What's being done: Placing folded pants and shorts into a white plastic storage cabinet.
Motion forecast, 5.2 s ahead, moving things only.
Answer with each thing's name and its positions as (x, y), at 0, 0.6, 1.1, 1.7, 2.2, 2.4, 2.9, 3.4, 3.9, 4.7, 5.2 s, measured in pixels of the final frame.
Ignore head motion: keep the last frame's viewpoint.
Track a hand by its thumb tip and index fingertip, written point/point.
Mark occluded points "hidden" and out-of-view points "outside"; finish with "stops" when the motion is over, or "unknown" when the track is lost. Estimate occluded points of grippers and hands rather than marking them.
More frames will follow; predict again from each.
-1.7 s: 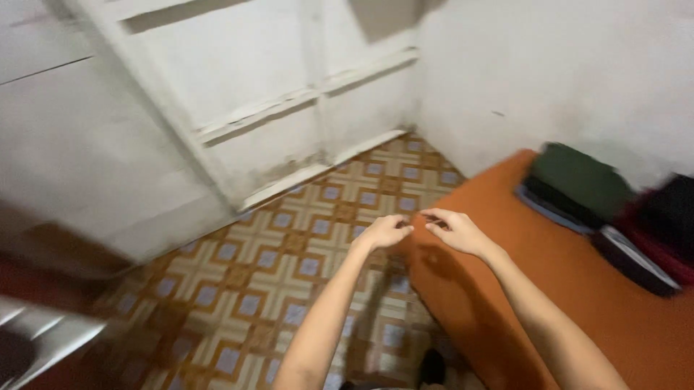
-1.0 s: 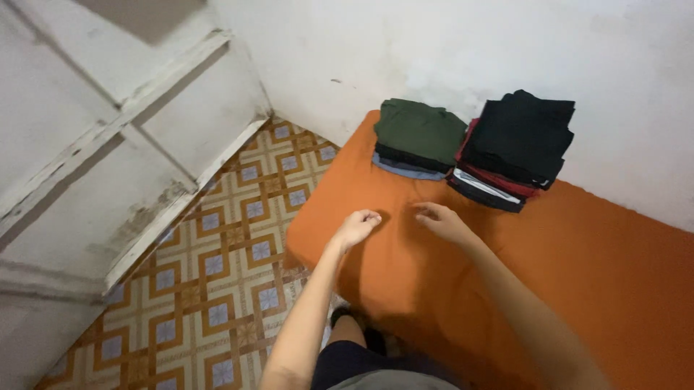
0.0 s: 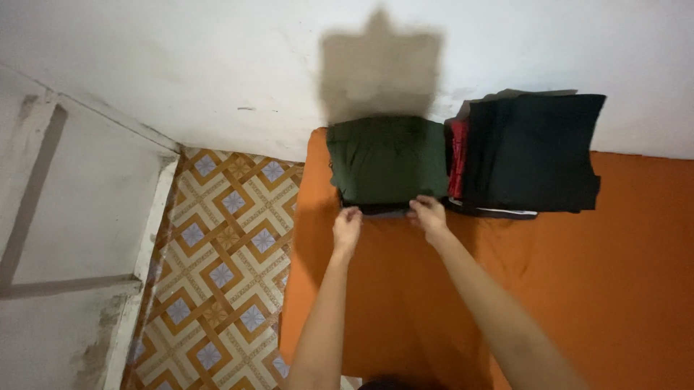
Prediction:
folded olive green shorts: (387, 159) (386, 160) (387, 149) (385, 135) (370, 168) (378, 219) (357, 362) outside outside hidden hidden
left hand: (358, 212)/(358, 208) (350, 185)/(336, 200) (366, 176)/(357, 181) (365, 142)/(364, 139) (327, 146)/(341, 142) (313, 192)/(332, 178) outside/(268, 330) outside outside unknown
right hand: (412, 203)/(416, 197) (407, 181)/(422, 151) (386, 188)/(374, 158) (378, 175)/(370, 137) (464, 97)/(448, 95) (470, 126)/(426, 138) (393, 304)/(370, 254) outside outside unknown

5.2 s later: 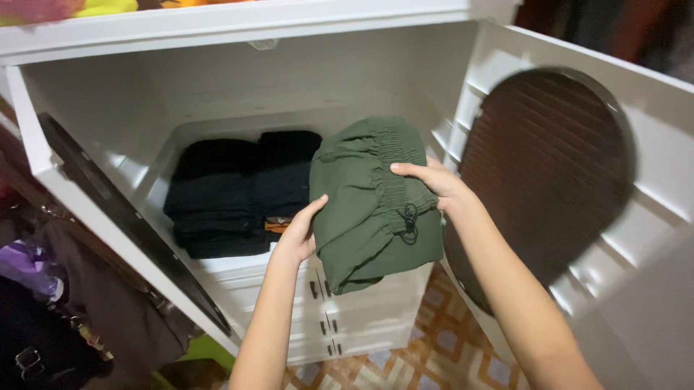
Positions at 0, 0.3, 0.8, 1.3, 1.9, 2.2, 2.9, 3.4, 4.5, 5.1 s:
folded olive green shorts: (374, 204) (340, 156) (292, 100) (299, 133) (302, 138) (309, 141) (301, 148) (304, 144) (311, 147) (311, 147)
left hand: (324, 196)/(337, 198) (300, 135)/(301, 142) (256, 81)/(229, 86) (267, 128)/(257, 134) (283, 153)/(254, 132) (301, 153)/(278, 129) (327, 182)/(315, 155) (326, 188)/(317, 150) (336, 192)/(318, 160) (387, 228)/(383, 206)
right hand: (395, 167)/(393, 154) (363, 118)/(358, 127) (314, 69)/(315, 63) (319, 119)/(327, 124) (324, 144)/(336, 127) (332, 147)/(342, 136) (314, 161)/(310, 155) (317, 143)/(317, 133) (362, 191)/(368, 169) (402, 205)/(403, 186)

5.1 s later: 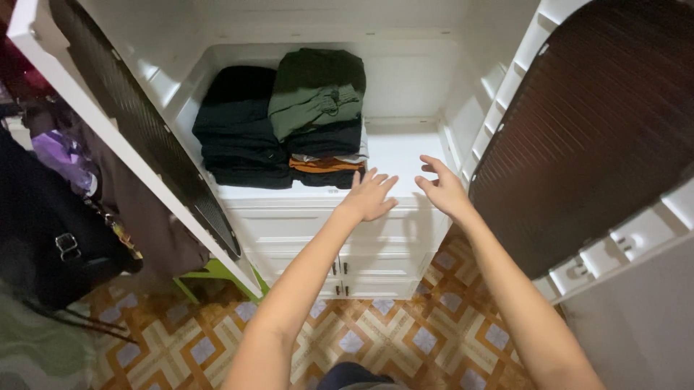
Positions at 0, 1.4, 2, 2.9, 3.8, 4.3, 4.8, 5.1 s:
left hand: (395, 203)/(395, 176) outside unknown
right hand: (416, 179)/(422, 156) outside unknown

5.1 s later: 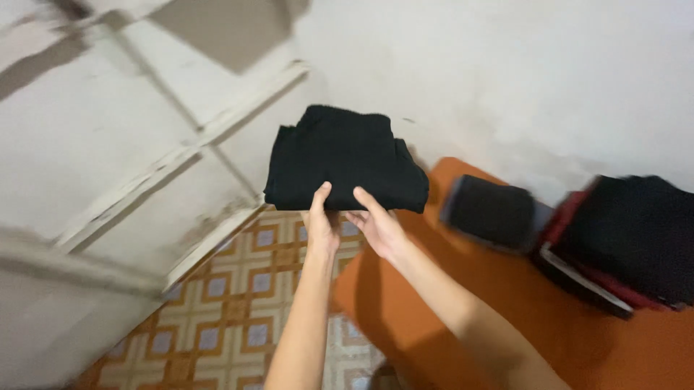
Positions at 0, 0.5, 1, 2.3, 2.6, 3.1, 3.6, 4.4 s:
folded black pants: (343, 160) (148, 258) outside hidden hidden hidden hidden hidden
left hand: (327, 184)/(312, 173) (93, 339)/(109, 307) outside unknown
right hand: (361, 193)/(354, 189) (250, 295)/(243, 288) (70, 373)/(70, 389) unknown

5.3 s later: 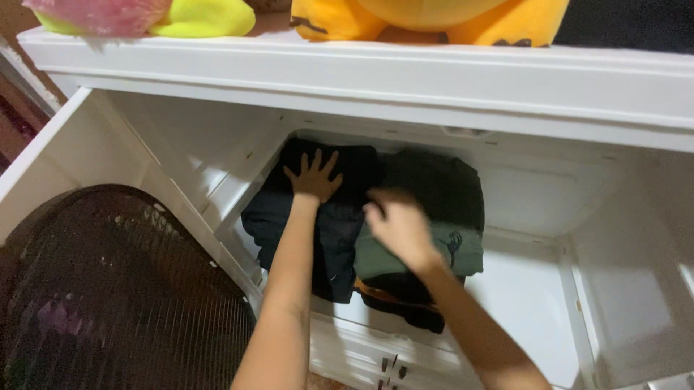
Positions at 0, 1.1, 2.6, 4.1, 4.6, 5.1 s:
left hand: (344, 178)/(335, 152) (361, 193)/(352, 168) outside unknown
right hand: (368, 209)/(372, 193) (394, 217)/(407, 192) outside unknown

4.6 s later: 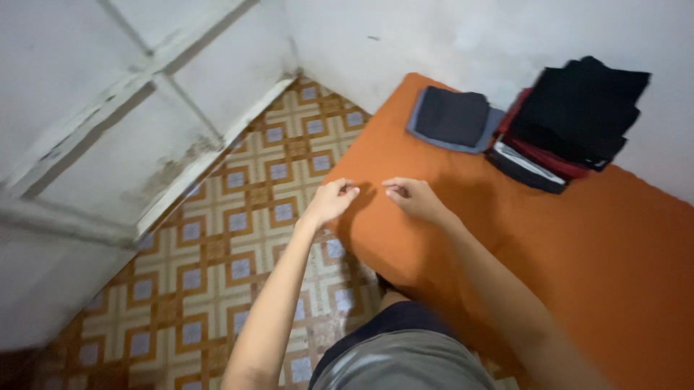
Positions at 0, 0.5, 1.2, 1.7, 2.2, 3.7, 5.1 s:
folded dark gray shorts: (452, 116) (452, 116) (452, 116) (451, 113) (451, 103) (268, 153) outside
left hand: (357, 190)/(351, 185) (412, 146)/(410, 148) (427, 146)/(427, 150) (443, 112)/(441, 140) (439, 99)/(445, 106) (197, 188)/(232, 172) outside
right hand: (389, 194)/(384, 185) (455, 154)/(458, 152) (470, 133)/(469, 152) (471, 115)/(463, 123) (469, 98)/(463, 100) (331, 58)/(287, 94) outside

